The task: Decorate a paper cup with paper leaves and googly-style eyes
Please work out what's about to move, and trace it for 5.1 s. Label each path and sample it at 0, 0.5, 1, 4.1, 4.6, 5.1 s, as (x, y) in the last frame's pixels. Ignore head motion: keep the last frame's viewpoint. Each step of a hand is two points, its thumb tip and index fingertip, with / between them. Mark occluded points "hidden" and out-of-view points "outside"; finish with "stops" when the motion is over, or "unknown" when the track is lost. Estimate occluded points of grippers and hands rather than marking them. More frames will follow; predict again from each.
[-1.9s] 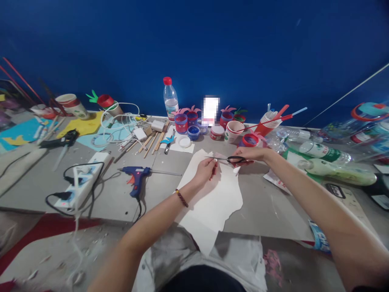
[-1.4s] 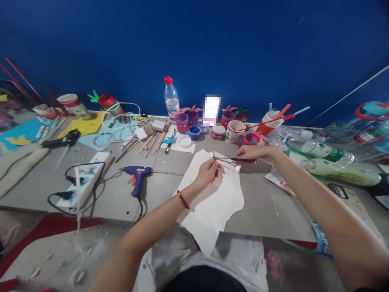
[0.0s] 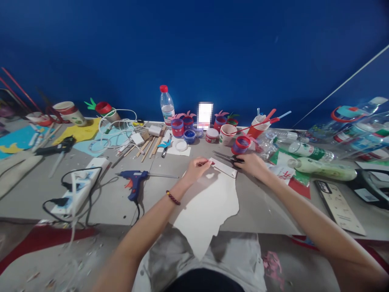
black-handled scissors: (230, 159) (227, 158) (222, 154) (222, 154) (221, 154) (219, 148)
large white paper sheet: (207, 205) (207, 205) (207, 205) (261, 109) stops
small white paper cutout: (212, 163) (210, 161) (210, 161) (210, 159) (208, 151) (204, 150)
left hand: (212, 160)/(214, 166) (211, 161)/(214, 166) (210, 162)/(214, 164) (211, 157)/(212, 165) (209, 150)/(211, 157) (205, 149)/(207, 155)
right hand: (235, 162)/(236, 163) (233, 163)/(235, 164) (220, 164)/(221, 163) (245, 158)/(239, 153) (229, 160)/(229, 162) unknown

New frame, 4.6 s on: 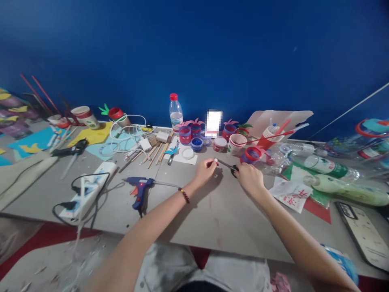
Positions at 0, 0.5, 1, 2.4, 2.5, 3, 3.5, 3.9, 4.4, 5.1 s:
black-handled scissors: (230, 168) (228, 162) (225, 153) (226, 153) (226, 153) (227, 153) (229, 152) (228, 151) (227, 152) (224, 155)

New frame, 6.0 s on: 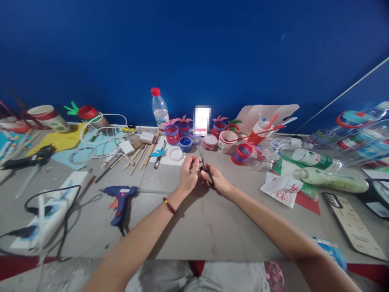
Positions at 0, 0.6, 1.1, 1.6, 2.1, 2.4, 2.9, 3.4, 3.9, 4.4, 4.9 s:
black-handled scissors: (204, 165) (201, 169) (202, 169) (201, 169) (202, 168) (202, 168) (208, 170) (210, 170) stops
small white paper cutout: (199, 161) (197, 161) (198, 160) (198, 160) (199, 159) (199, 159) (202, 161) (204, 162) stops
left hand: (199, 159)/(198, 165) (196, 159)/(197, 164) (197, 159)/(198, 165) (197, 160)/(198, 166) (198, 159)/(198, 165) (198, 159)/(198, 165) (203, 161)/(202, 168) (204, 162)/(203, 169) (205, 162)/(203, 170) (208, 162)/(207, 169) (210, 164)/(206, 172)
right hand: (200, 171)/(202, 170) (196, 175)/(200, 173) (198, 173)/(200, 172) (198, 172)/(200, 172) (197, 172)/(201, 172) (197, 173)/(203, 173) (203, 177)/(211, 176) (206, 179)/(214, 178) stops

